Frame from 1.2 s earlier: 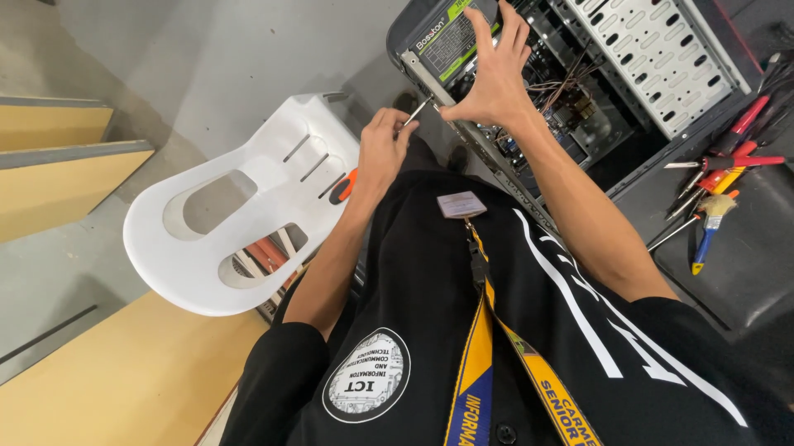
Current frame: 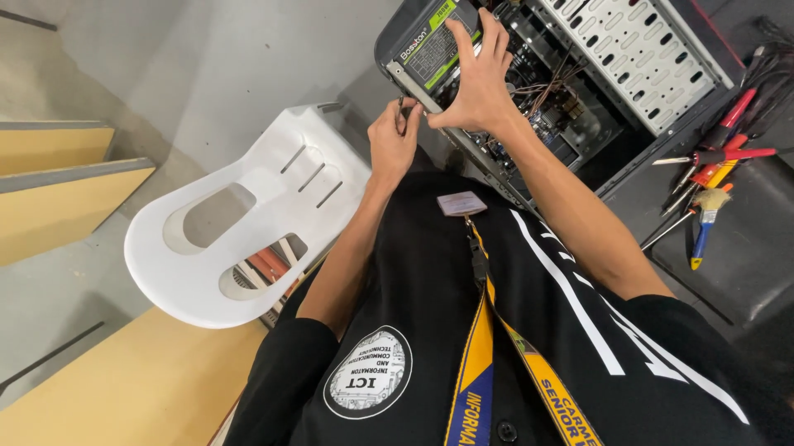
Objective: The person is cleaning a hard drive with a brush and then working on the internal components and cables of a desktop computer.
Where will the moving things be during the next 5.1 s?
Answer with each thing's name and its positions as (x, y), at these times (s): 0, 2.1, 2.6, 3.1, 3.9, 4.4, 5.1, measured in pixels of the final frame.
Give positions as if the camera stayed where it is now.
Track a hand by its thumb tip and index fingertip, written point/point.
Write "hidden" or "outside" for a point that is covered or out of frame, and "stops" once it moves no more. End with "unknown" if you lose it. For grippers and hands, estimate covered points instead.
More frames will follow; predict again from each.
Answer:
orange and black screwdriver: (401, 121) (289, 373) (287, 278) (398, 34) (548, 31) outside (365, 48)
power supply with green label: (440, 52) hidden (439, 74) (440, 54) stops
left hand: (418, 108)/(415, 110) (296, 295)/(295, 305) (293, 282)/(290, 275) (410, 32)/(404, 50) (560, 33)/(539, 53) outside/(501, 1) (441, 1)/(407, 29)

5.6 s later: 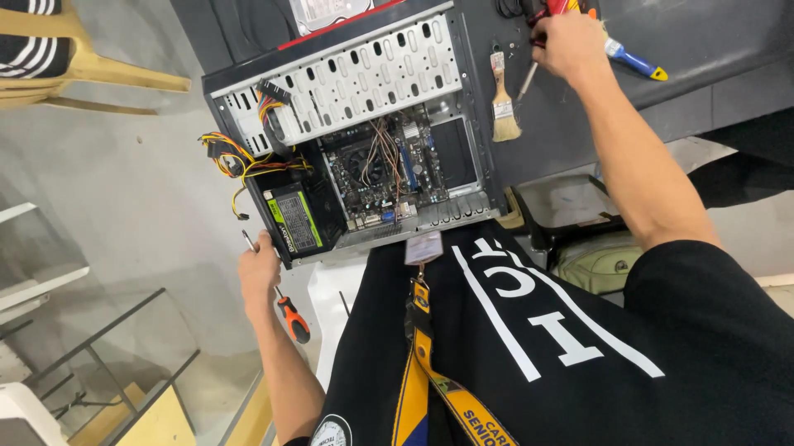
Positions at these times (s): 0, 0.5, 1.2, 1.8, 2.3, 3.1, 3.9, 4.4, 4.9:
orange and black screwdriver: (282, 301) (287, 297) (279, 300) (298, 343) (328, 340) (301, 334) (360, 311) (353, 300) (355, 307)
left hand: (261, 233)/(277, 252) (262, 237)/(278, 257) (264, 255)/(276, 253) (277, 305)/(290, 299) (309, 304)/(321, 298) (277, 293)/(303, 291) (332, 282)/(336, 284) (334, 265)/(337, 262) (330, 275)/(334, 270)
right hand: (540, 49)/(539, 38) (523, 66)/(514, 23) (514, 64)/(508, 57) outside unknown

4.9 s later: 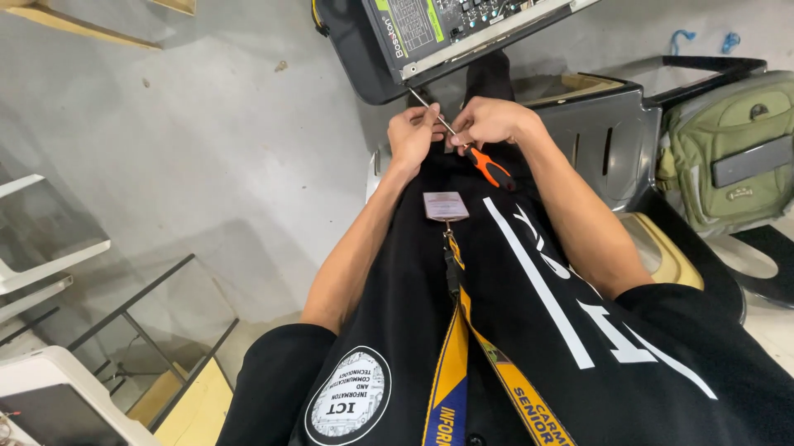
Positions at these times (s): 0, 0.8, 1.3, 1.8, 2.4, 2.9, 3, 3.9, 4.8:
orange and black screwdriver: (469, 150) (460, 146) (450, 152) (450, 142) (392, 162) (397, 160) (397, 161) (403, 155) (406, 161)
left hand: (437, 106)/(433, 112) (430, 107)/(437, 107) (424, 107)/(433, 103) (443, 136)/(452, 142) (397, 160)/(406, 163) (406, 225)/(399, 223) (403, 195)/(386, 190) (408, 181)/(405, 179) (388, 191)/(407, 181)
right hand: (452, 141)/(450, 141) (444, 147)/(448, 135) (438, 150)/(437, 140) (436, 141)/(437, 132) (383, 151)/(386, 146) (384, 149)/(389, 145) (383, 148)/(388, 144) (393, 133)/(392, 130) (395, 119)/(389, 117)

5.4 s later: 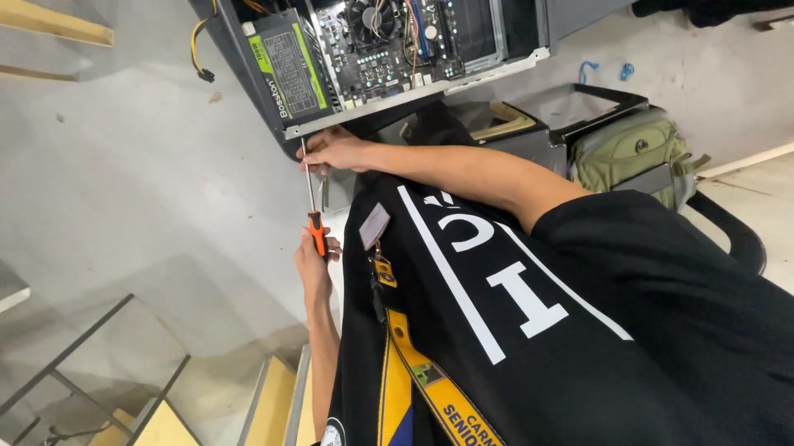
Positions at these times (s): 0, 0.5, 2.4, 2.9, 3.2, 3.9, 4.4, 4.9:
orange and black screwdriver: (314, 213) (315, 182) (303, 171) (312, 218) (307, 169) (315, 220) stops
left hand: (302, 228)/(331, 231) (317, 185)/(312, 188) (299, 171)/(316, 177) (298, 171)/(311, 171) (308, 157)/(298, 154) (300, 157)/(291, 146) (292, 150)/(294, 152) (293, 150)/(297, 147)
right hand: (300, 164)/(299, 159) (301, 157)/(305, 154) (306, 147)/(265, 68) (309, 142)/(269, 74) (312, 143)/(273, 72) (308, 144)/(278, 76) (308, 144)/(282, 81) (311, 144)/(284, 79)

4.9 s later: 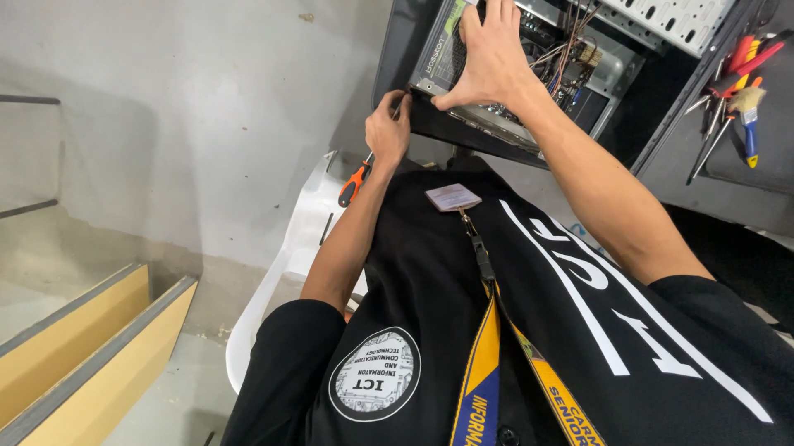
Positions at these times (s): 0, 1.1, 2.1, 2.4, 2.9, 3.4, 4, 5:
orange and black screwdriver: (366, 164) (363, 179) (702, 126) (640, 161) (632, 138) (621, 140) (613, 122) (586, 116)
left hand: (407, 97)/(406, 98) (398, 104)/(389, 107) outside/(718, 10) (662, 40)/(633, 55) (639, 27)/(623, 43) (607, 36)/(600, 53) (609, 22)/(601, 37) (587, 29)/(579, 39)
right hand: (438, 101)/(474, 41) (464, 121)/(502, 56) (736, 48)/(736, 53) (707, 56)/(713, 53) outside outside outside outside

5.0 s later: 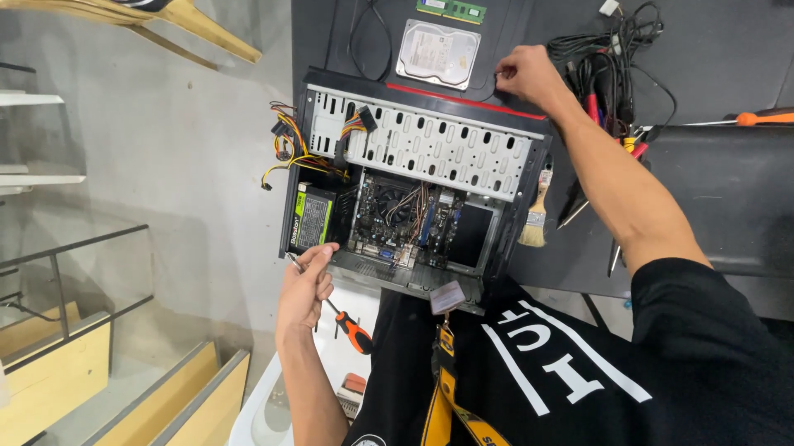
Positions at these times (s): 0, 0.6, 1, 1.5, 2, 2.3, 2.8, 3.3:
orange and black screwdriver: (339, 315) (341, 307) (331, 330) (363, 272) (536, 247) hidden hidden hidden
power supply with green label: (314, 219) (314, 219) (314, 219) (314, 219) (314, 219) (314, 219) (314, 219) (303, 207)
left hand: (328, 250)/(338, 248) (330, 242)/(340, 239) (309, 255)/(325, 256) (360, 193)/(373, 190) (325, 243)/(325, 210) (237, 227)/(240, 224) (242, 274)/(274, 252) (273, 258)/(284, 256)
right hand: (504, 78)/(498, 74) (515, 87)/(521, 73) (490, 85)/(480, 85) (426, 223)/(417, 208) (522, 249)/(533, 235) (526, 249)/(528, 234) (303, 252)/(292, 236) (288, 272)/(269, 198)

